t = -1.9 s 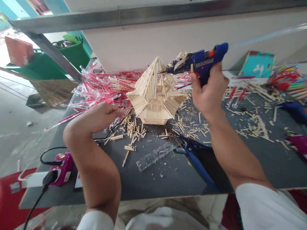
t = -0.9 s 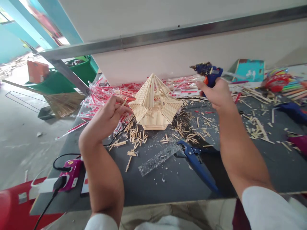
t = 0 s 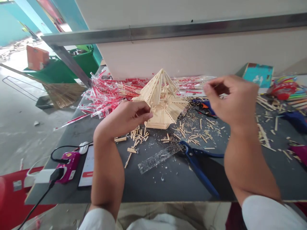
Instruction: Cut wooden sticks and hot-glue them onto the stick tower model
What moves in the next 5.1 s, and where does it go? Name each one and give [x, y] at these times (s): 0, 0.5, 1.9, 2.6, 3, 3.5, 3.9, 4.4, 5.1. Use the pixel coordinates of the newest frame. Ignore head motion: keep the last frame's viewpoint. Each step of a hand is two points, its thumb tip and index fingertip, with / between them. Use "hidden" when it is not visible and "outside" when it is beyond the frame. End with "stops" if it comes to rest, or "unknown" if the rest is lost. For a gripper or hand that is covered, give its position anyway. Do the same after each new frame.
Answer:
short wooden stick: [150, 100] [162, 101] [161, 92] stops
left hand: [151, 115]/[148, 118] [149, 112]/[146, 114] [158, 89]/[151, 80] [156, 91]/[154, 83] [155, 92]/[154, 84] stops
right hand: [204, 88]/[204, 88] [169, 106]/[167, 101] [162, 105]/[161, 78] [164, 102]/[162, 78] [163, 103]/[160, 78] [161, 105]/[162, 78] [160, 103]/[160, 78] [161, 102]/[161, 77] [163, 103]/[161, 80]

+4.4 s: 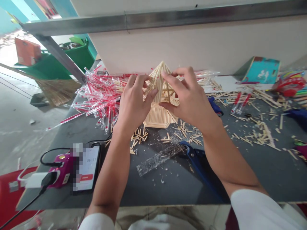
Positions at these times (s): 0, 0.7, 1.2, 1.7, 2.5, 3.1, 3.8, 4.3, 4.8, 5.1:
left hand: [153, 91]/[154, 80] [155, 90]/[155, 80] [157, 93]/[153, 82] [154, 104]/[152, 85] [125, 92]/[128, 105] [119, 116]/[118, 123] [122, 121]/[123, 118] [119, 102]/[119, 99] [136, 94]/[127, 93] [132, 98]/[126, 96]
right hand: [161, 100]/[161, 71] [163, 101]/[161, 75] [165, 102]/[162, 73] [163, 104]/[167, 75] [233, 66]/[223, 63] [238, 107]/[226, 110] [200, 122]/[199, 122] [201, 121]/[197, 118] [198, 123]/[194, 121] [199, 124]/[195, 121]

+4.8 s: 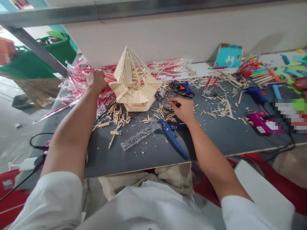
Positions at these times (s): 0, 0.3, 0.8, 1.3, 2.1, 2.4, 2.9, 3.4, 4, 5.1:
red and clear chopstick wrapper: hidden hidden [99, 60] [111, 75] [136, 107] [141, 109] [140, 116] [140, 116] [145, 125] [88, 93]
wooden chopstick: hidden hidden hidden hidden hidden hidden hidden hidden [154, 110] [163, 110]
wooden chopstick: hidden hidden hidden hidden hidden hidden hidden hidden [156, 108] [163, 108]
left hand: [117, 83]/[109, 83] [115, 87]/[108, 86] [99, 68]/[94, 69] unknown
right hand: [170, 102]/[168, 101] [170, 101]/[167, 100] [171, 100]/[169, 100] [174, 99]/[172, 100] [164, 106]/[162, 106] [163, 106]/[161, 106] [137, 115]/[136, 109] [135, 115]/[139, 114] [157, 106]/[153, 106] [177, 89]/[175, 94]

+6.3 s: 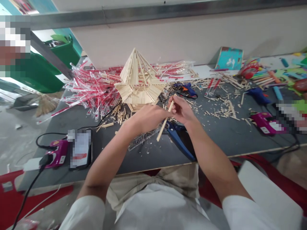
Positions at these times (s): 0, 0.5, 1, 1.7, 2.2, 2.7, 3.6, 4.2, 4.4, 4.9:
wooden chopstick: [165, 121] [143, 124] [141, 125] [138, 125] stops
wooden chopstick: [169, 107] [168, 108] [167, 108] [158, 102] [149, 93] [144, 92] [126, 56] [132, 66] [133, 65] [106, 49]
left hand: [161, 117]/[172, 119] [141, 122]/[151, 126] unknown
right hand: [174, 96]/[170, 101] [184, 87]/[181, 97] [183, 87]/[179, 97] [171, 97]/[170, 102] [161, 104]/[160, 108] [164, 108]/[163, 110] [142, 61]/[146, 60] [146, 70]/[148, 67] [151, 74]/[153, 71] [187, 84]/[184, 77]

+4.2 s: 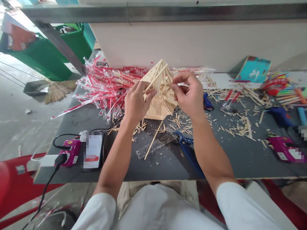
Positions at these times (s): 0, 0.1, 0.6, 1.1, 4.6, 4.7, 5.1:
wooden chopstick: [156, 78] [157, 77] [134, 61] [137, 84] hidden [292, 100] [280, 85]
left hand: [154, 91]/[153, 89] [153, 90]/[152, 88] [135, 80]/[134, 84] [134, 98]/[131, 106] [213, 192]/[216, 187] [215, 190]/[219, 186] [211, 188]/[220, 187]
right hand: [171, 85]/[174, 81] [176, 90]/[178, 86] [214, 104]/[212, 98] [222, 105]/[221, 102] unknown

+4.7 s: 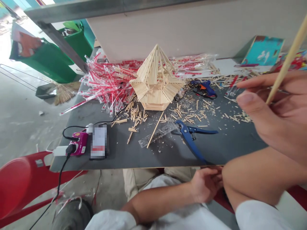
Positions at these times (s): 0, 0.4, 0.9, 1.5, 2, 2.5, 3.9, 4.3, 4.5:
wooden chopstick: [288, 63] [274, 47] [236, 79] [212, 74] [191, 60] [161, 90] [156, 95] stops
left hand: [218, 174]/[222, 170] [213, 173]/[223, 171] [223, 179]/[220, 175] [224, 176]/[226, 172] [194, 181]/[202, 175] [162, 86]/[159, 95] [158, 90]/[159, 98] stops
right hand: [235, 98]/[237, 85] [228, 96]/[230, 89] [214, 108]/[216, 102] [200, 103]/[201, 99] [191, 82]/[187, 93] [159, 92]/[160, 103] [162, 68]/[165, 63] [159, 67]/[165, 56] [157, 66]/[165, 57]

